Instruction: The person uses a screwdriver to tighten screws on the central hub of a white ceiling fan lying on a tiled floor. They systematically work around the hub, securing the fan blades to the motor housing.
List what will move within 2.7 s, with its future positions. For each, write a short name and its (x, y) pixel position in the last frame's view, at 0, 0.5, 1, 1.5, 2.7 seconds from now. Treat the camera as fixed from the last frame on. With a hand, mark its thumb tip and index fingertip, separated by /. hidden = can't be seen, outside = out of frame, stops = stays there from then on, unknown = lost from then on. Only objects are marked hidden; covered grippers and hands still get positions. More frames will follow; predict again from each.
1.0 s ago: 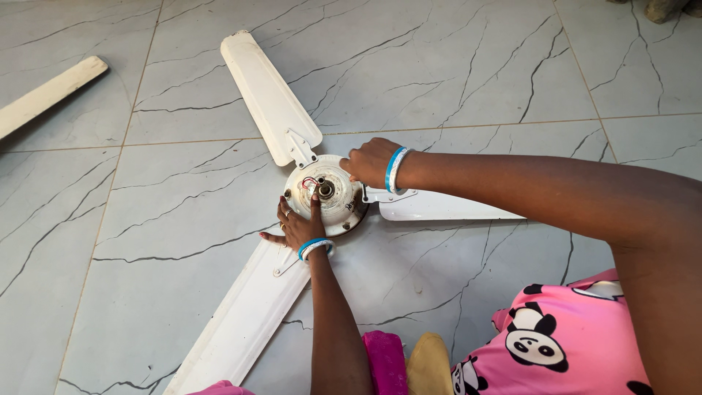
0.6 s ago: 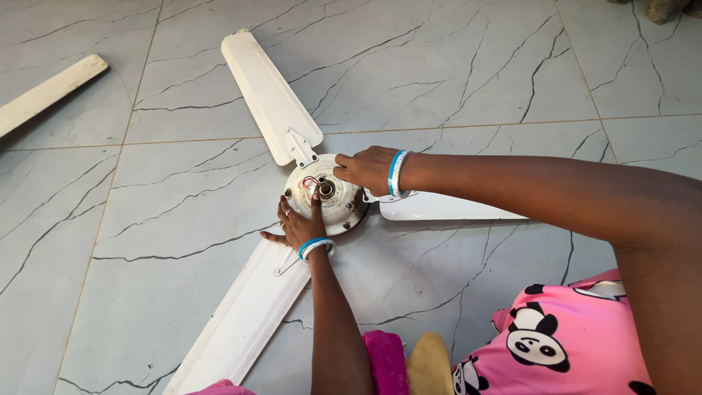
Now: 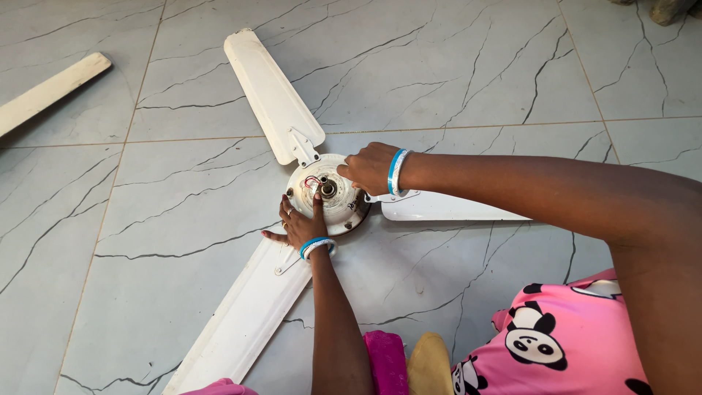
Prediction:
screwdriver with teal handle: (363, 189) (340, 139) (318, 139) (310, 143) (301, 150)
left hand: (319, 194)/(282, 198) (328, 195)/(282, 198) (340, 203)/(287, 199) stops
right hand: (356, 187)/(354, 174) (340, 135)/(340, 129) (318, 129)/(320, 125) (308, 136)/(312, 130) (289, 141)/(296, 131)

